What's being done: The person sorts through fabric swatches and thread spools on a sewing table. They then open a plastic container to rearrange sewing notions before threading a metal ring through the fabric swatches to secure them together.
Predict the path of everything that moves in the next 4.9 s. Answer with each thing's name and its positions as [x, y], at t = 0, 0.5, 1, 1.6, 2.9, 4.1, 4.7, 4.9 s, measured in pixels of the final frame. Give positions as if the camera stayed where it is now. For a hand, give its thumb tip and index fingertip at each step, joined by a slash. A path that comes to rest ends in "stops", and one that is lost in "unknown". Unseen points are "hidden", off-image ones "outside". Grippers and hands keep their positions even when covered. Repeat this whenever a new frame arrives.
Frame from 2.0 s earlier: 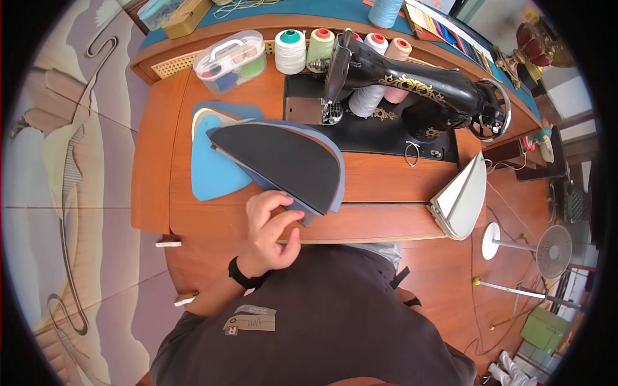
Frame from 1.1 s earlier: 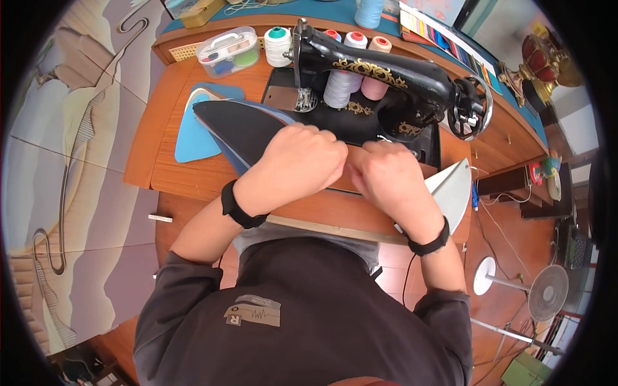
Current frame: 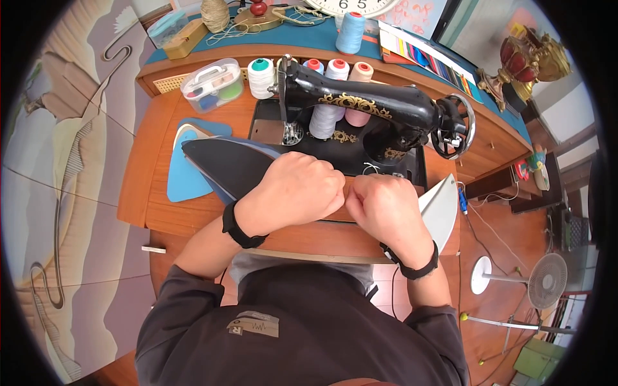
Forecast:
stack of light grey and beige swatches: [440, 209] [440, 209] [440, 209] [427, 223] [333, 204] [321, 208] stops
metal binder ring: [460, 187] [460, 187] [460, 187] [460, 187] [356, 171] [354, 185] [350, 185] [349, 188]
left hand: [332, 188]/[322, 189] [331, 189]/[322, 190] [331, 209]/[340, 187] [307, 232]/[317, 223] [336, 189]/[338, 147] [329, 185]/[327, 140] [328, 192]/[332, 149] [326, 193]/[334, 151]
right hand: [357, 191]/[365, 199] [354, 191]/[364, 200] [376, 206]/[379, 180] [447, 209]/[461, 198] [366, 185]/[383, 148] [344, 187]/[352, 171] [361, 169]/[356, 167] [360, 167]/[352, 166]

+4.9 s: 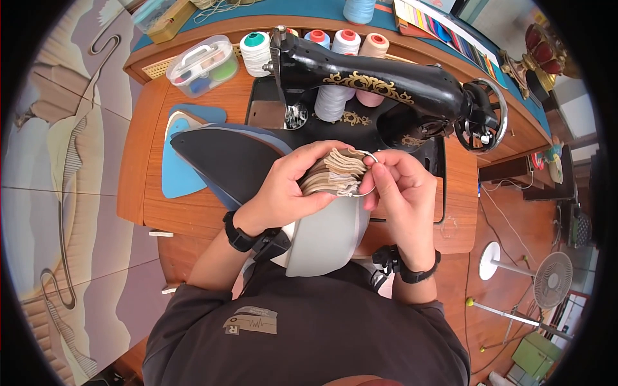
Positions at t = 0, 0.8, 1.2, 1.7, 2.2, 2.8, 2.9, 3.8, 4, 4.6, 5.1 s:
stack of light grey and beige swatches: [328, 214] [327, 217] [337, 218] [341, 221] [343, 224] [346, 226] [343, 225] [341, 225] [336, 222] [334, 225] [329, 218]
metal binder ring: [360, 174] [357, 168] [357, 180] [351, 188] [347, 192] [349, 193] [350, 194] [368, 177] [365, 192] [384, 173] [384, 175]
left hand: [333, 195]/[344, 145] [328, 189]/[340, 144] [337, 199]/[348, 145] [349, 213]/[345, 157] [346, 214]/[352, 159] [347, 211]/[353, 162] [343, 211]/[347, 158] [339, 200]/[348, 147] [333, 189]/[334, 138] [340, 193]/[342, 147] [331, 186]/[330, 141]
right hand: [375, 167]/[365, 165] [369, 156]/[365, 154] [374, 167]/[376, 178] [367, 165]/[372, 177] [363, 165]/[370, 182] [370, 168]/[368, 186] [370, 168]/[366, 187] [397, 180]/[381, 191] [371, 209]/[366, 212] [411, 180]/[388, 187] [390, 186]/[366, 196]

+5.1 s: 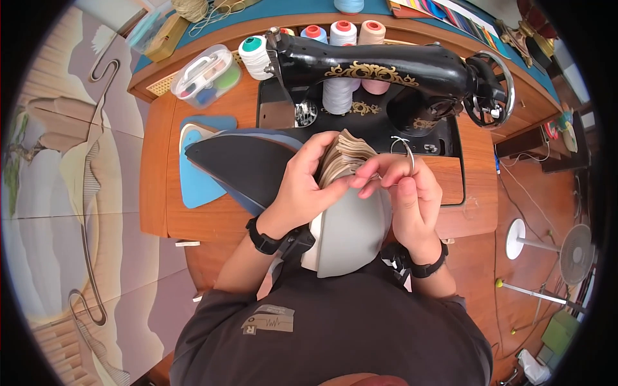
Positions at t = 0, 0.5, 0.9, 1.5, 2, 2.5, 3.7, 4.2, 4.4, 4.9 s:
stack of light grey and beige swatches: [348, 210] [355, 222] [343, 219] [337, 227] [336, 201] [239, 180] [244, 181] [243, 181] [243, 181] [254, 165]
stack of black and blue swatches: [241, 164] [241, 164] [241, 164] [241, 164] [241, 164] [241, 164] [241, 164] [241, 164] [241, 164] [252, 201]
metal binder ring: [400, 161] [396, 172] [386, 172] [380, 165] [420, 164] [440, 161] [379, 124] [358, 131] [358, 131] hidden
left hand: [347, 178]/[341, 133] [356, 196]/[370, 153] [350, 184]/[349, 140] [357, 193]/[363, 150] [336, 165]/[322, 121] [180, 160]/[175, 155] [185, 190]/[196, 171] [195, 192]/[200, 175] [186, 182]/[194, 167] [234, 173]/[204, 153]
right hand: [404, 172]/[381, 184] [410, 155]/[401, 181] [409, 190]/[387, 189] [410, 151]/[395, 165] [441, 155]/[430, 163] [452, 159]/[442, 152] [400, 143]/[394, 116] [393, 165]/[387, 131] [341, 207]/[339, 147] [281, 187]/[293, 139]

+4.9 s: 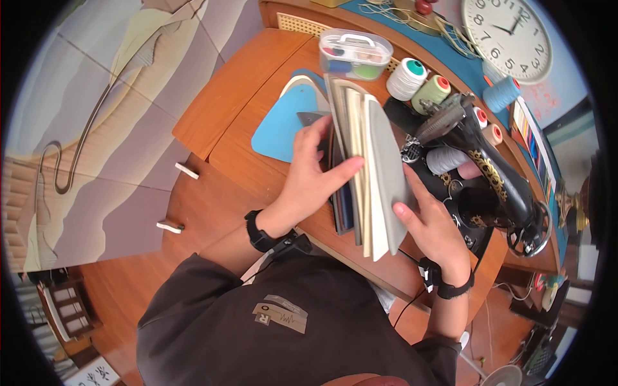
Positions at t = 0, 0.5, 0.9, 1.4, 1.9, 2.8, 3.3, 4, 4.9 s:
stack of light grey and beige swatches: [375, 169] [407, 163] [416, 177] [438, 181] [435, 180] [377, 179] [386, 168] [395, 156] [429, 169]
stack of black and blue swatches: [340, 193] [357, 158] [377, 154] [377, 166] [366, 167] [346, 205] [344, 164] [354, 159] [350, 172]
left hand: [359, 163]/[330, 120] [380, 178]/[357, 126] [389, 212]/[367, 136] [380, 203]/[361, 137] [365, 193]/[348, 139] [361, 175]/[335, 136] [372, 180]/[335, 125] [364, 187]/[336, 135] [349, 177]/[333, 136]
right hand: [392, 206]/[408, 171] [382, 227]/[403, 168] [375, 212]/[407, 167] [429, 189]/[431, 179] [433, 189]/[434, 173] [379, 200]/[413, 167] [376, 204]/[407, 161] [384, 187]/[414, 144] [429, 183]/[433, 157]

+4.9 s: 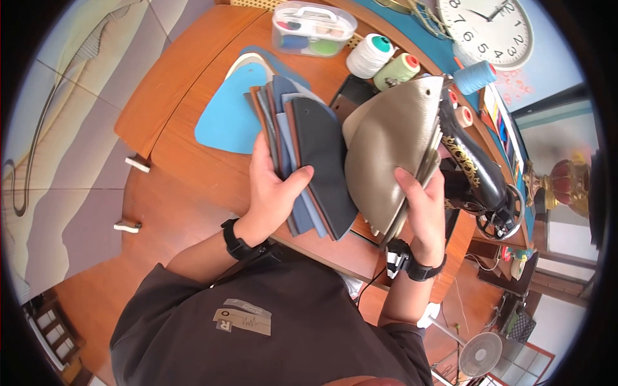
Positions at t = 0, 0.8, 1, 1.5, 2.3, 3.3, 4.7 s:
stack of light grey and beige swatches: [394, 152] [301, 107] [304, 113] [308, 125] stops
stack of black and blue swatches: [307, 159] [251, 147] [285, 165] stops
white thread spool with teal core: [370, 56] [370, 56] [370, 56] [370, 56] [374, 57] [409, 14] [427, 21]
left hand: [306, 167]/[286, 121] [234, 95]/[247, 83] [219, 114]/[231, 92] [171, 135]/[145, 99] [383, 48]/[395, 31] [420, 9]/outside [395, 67]/[411, 59]
right hand: [398, 172]/[401, 142] [286, 128]/[309, 77] [291, 143]/[323, 90] [384, 258]/[395, 223] [403, 271]/[406, 249] [416, 234]/[415, 209] [413, 230]/[411, 207]

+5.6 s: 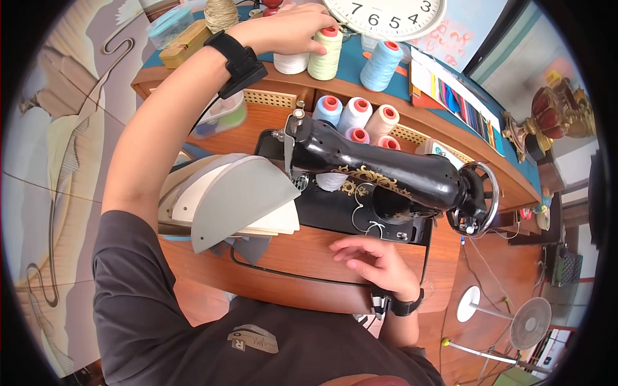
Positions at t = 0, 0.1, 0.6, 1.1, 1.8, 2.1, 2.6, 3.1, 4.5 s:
periwinkle blue thread spool: [327, 110] [327, 110] [327, 110] [331, 113] [277, 65] [233, 40] [242, 38] [255, 41] [264, 35]
left hand: [321, 50]/[329, 32] [318, 53]/[330, 31] [312, 103]/[338, 88] [316, 108]/[330, 101] [263, 62]/[276, 27] [221, 49]/[223, 17] [234, 39]/[231, 23] [251, 39]/[246, 24] [341, 96]/[358, 80]

